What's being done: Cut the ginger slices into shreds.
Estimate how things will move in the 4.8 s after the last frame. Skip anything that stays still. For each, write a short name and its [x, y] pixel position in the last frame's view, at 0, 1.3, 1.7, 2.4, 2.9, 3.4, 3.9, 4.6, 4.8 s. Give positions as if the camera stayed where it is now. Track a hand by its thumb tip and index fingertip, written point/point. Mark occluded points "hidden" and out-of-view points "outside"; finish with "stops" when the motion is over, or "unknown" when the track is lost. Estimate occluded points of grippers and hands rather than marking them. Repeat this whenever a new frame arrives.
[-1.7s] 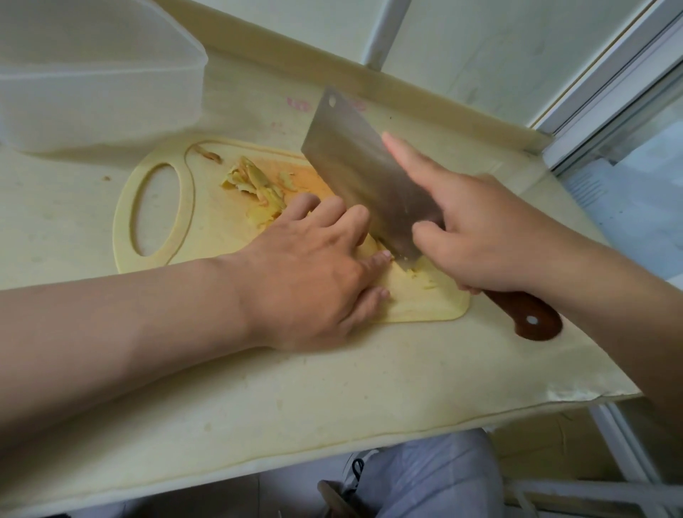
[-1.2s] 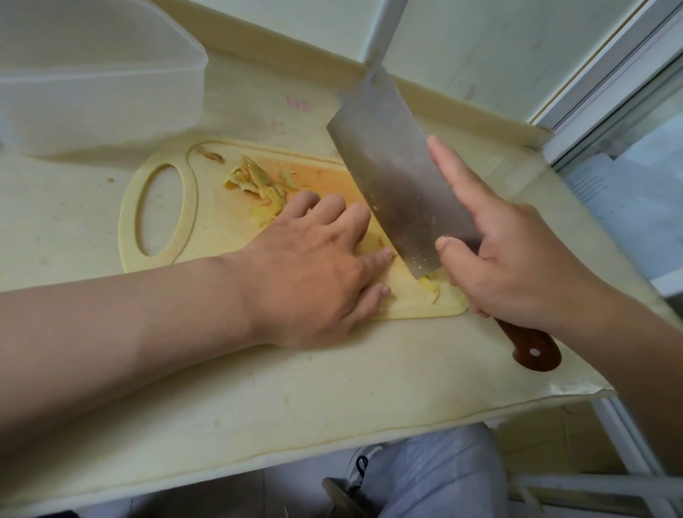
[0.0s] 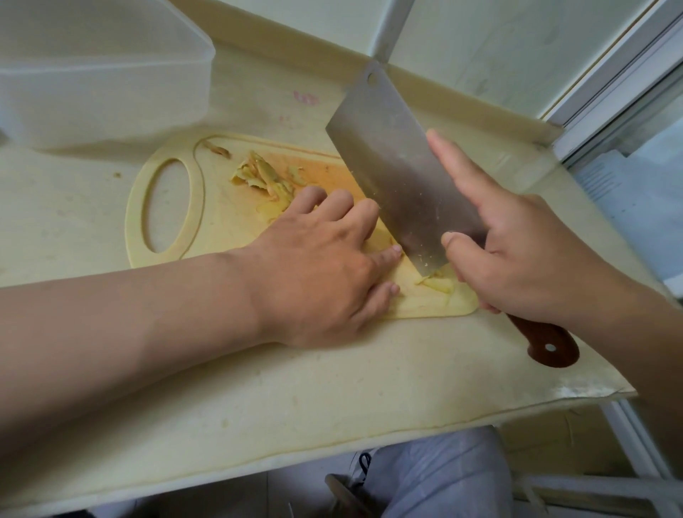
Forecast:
steel cleaver with wooden handle: [427, 198] [417, 200] [445, 229] [449, 190] [446, 191] [460, 231] [448, 189] [447, 222] [443, 196]
ginger slice: [399, 254] [405, 256] [403, 268] [447, 257] [457, 258] [455, 255] [454, 253] hidden hidden
left hand: [398, 278]/[387, 243] [395, 279]/[387, 238] [379, 257]/[339, 268] [373, 259]/[340, 261] [405, 269]/[396, 221] [369, 262]/[333, 240] [367, 260]/[328, 242] [361, 255]/[333, 240] [354, 251]/[327, 242]
right hand: [449, 231]/[428, 119] [447, 220]/[405, 116] [465, 256]/[441, 147] [475, 211]/[448, 123] [470, 212]/[443, 108] [480, 255]/[459, 151] [472, 208]/[451, 122] [473, 248]/[437, 161] [469, 223]/[438, 137]

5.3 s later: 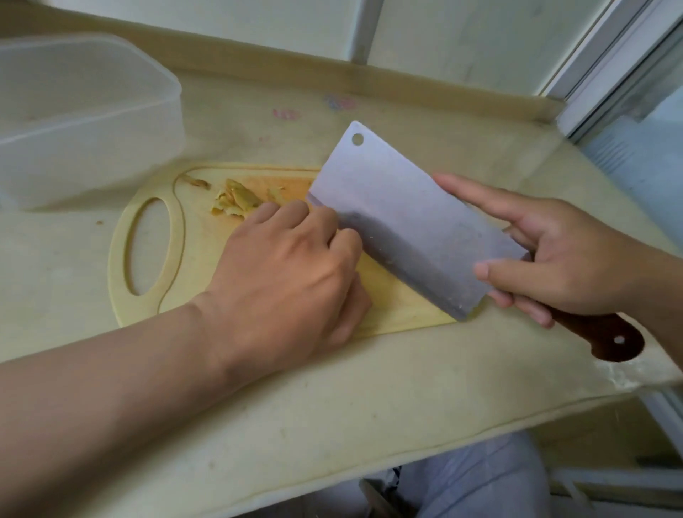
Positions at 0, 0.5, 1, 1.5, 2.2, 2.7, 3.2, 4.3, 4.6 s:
steel cleaver with wooden handle: [446, 231] [439, 176] [434, 178] [413, 156] [431, 158] [436, 159] [447, 207] [434, 211] [393, 200]
ginger slice: hidden hidden [447, 240] [421, 223] [421, 223] [421, 223] hidden hidden hidden
ginger slice: hidden hidden hidden hidden [297, 239] [297, 239] [373, 253] stops
left hand: [346, 269]/[322, 268] [349, 269]/[313, 275] [344, 270]/[313, 274] [332, 171]/[309, 181] [278, 187]/[297, 168] [363, 247]/[366, 245] [377, 277]/[363, 257] [372, 296]/[370, 250] [372, 298]/[370, 250]
right hand: [476, 266]/[438, 170] [465, 205]/[425, 114] [456, 195]/[431, 105] [418, 179]/[419, 80] [444, 185]/[445, 76] [451, 188]/[446, 81] [459, 227]/[429, 123] [458, 245]/[414, 145] [415, 222]/[355, 134]

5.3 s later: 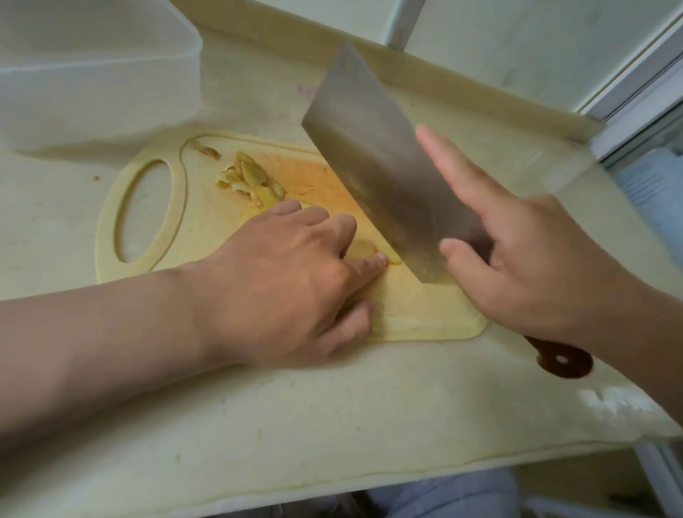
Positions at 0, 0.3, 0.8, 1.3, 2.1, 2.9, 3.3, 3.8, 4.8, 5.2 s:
steel cleaver with wooden handle: [422, 198] [403, 199] [422, 199] [421, 199] [450, 238] [474, 250] [445, 240] [462, 225] [436, 189] [434, 238]
ginger slice: [378, 253] [378, 253] [387, 262] [393, 266] [390, 265] [392, 265] [389, 265] [390, 269] [399, 277] [428, 266]
left hand: [374, 300]/[378, 252] [376, 298]/[378, 254] [374, 300]/[371, 262] [382, 310]/[388, 268] [389, 313]/[395, 270] [387, 312]/[394, 269] [387, 313]/[392, 270] [390, 314]/[399, 269] [382, 311]/[364, 290] [363, 280]/[322, 295]
right hand: [446, 240]/[414, 122] [425, 220]/[371, 111] [446, 240]/[425, 119] [445, 236]/[418, 117] [471, 259]/[428, 142] [499, 282]/[473, 154] [465, 261]/[421, 150] [479, 271]/[476, 142] [451, 227]/[451, 93] [459, 266]/[438, 147]

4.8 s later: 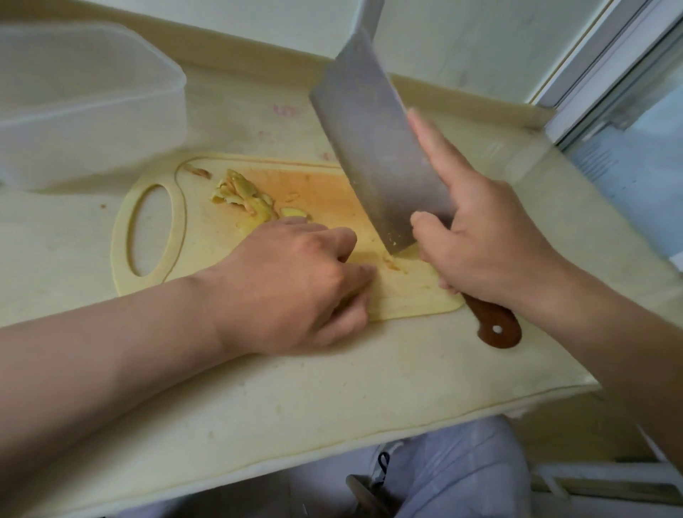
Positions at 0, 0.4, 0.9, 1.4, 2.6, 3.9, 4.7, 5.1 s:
steel cleaver with wooden handle: [406, 182] [410, 224] [424, 179] [403, 169] [414, 166] [435, 225] [425, 232] [422, 235]
ginger slice: [384, 262] [409, 250] [435, 238] hidden hidden hidden hidden hidden
ginger slice: hidden hidden hidden hidden [362, 235] [375, 249] stops
left hand: [372, 292]/[355, 278] [352, 267]/[318, 285] [350, 269]/[315, 285] [337, 241]/[314, 253] [342, 220]/[350, 222] [373, 288]/[351, 274] [363, 287]/[356, 269] [359, 286]/[357, 266]
right hand: [423, 214]/[406, 100] [435, 246]/[402, 145] [448, 192]/[416, 107] [407, 190]/[399, 103] [429, 189]/[416, 93] [448, 234]/[427, 120] [435, 252]/[401, 136] [438, 255]/[398, 144]

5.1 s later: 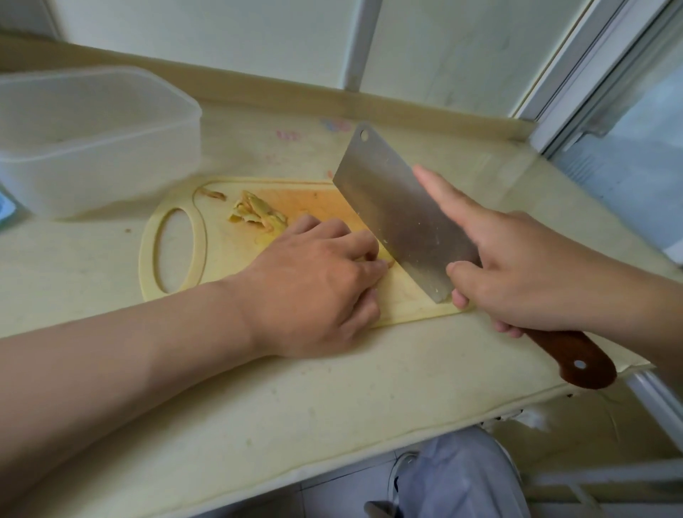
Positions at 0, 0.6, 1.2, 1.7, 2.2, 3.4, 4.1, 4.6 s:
steel cleaver with wooden handle: [434, 237] [427, 226] [413, 217] [420, 214] [405, 207] [412, 229] [408, 218] [397, 208]
left hand: [377, 291]/[371, 274] [376, 293]/[374, 271] [379, 292]/[379, 268] [378, 292]/[382, 265] [376, 289]/[374, 265] [377, 285]/[374, 265] [374, 283]/[377, 261] [376, 284]/[381, 257]
right hand: [450, 256]/[407, 155] [441, 251]/[404, 143] [436, 245]/[398, 134] [441, 250]/[414, 132] [423, 235]/[390, 122] [435, 253]/[387, 147] [432, 250]/[397, 135] [417, 241]/[389, 120]

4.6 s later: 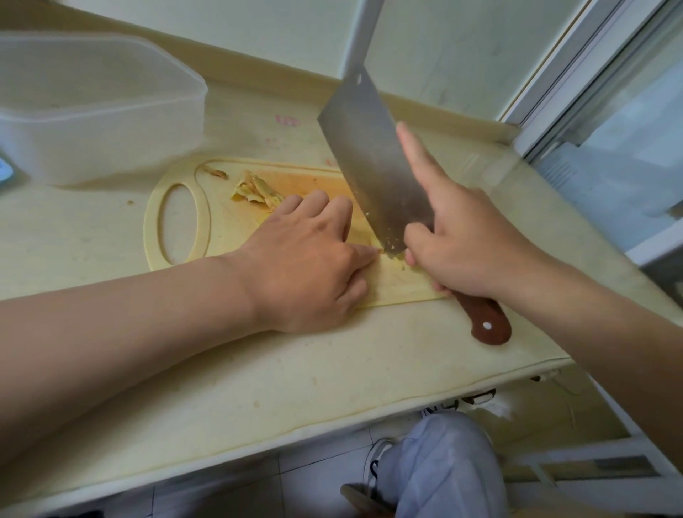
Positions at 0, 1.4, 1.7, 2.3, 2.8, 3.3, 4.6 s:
steel cleaver with wooden handle: [397, 195] [397, 206] [381, 200] [389, 202] [407, 211] [417, 188] [425, 217]
left hand: [376, 264]/[377, 243] [371, 260]/[359, 250] [371, 261]/[354, 254] [353, 258]/[329, 255] [328, 249]/[318, 241] [327, 247]/[315, 238] [339, 227]/[330, 231]
right hand: [413, 228]/[395, 111] [419, 234]/[389, 123] [403, 224]/[357, 124] [408, 225]/[366, 125] [429, 228]/[397, 138] [441, 207]/[414, 127] [431, 237]/[435, 150]

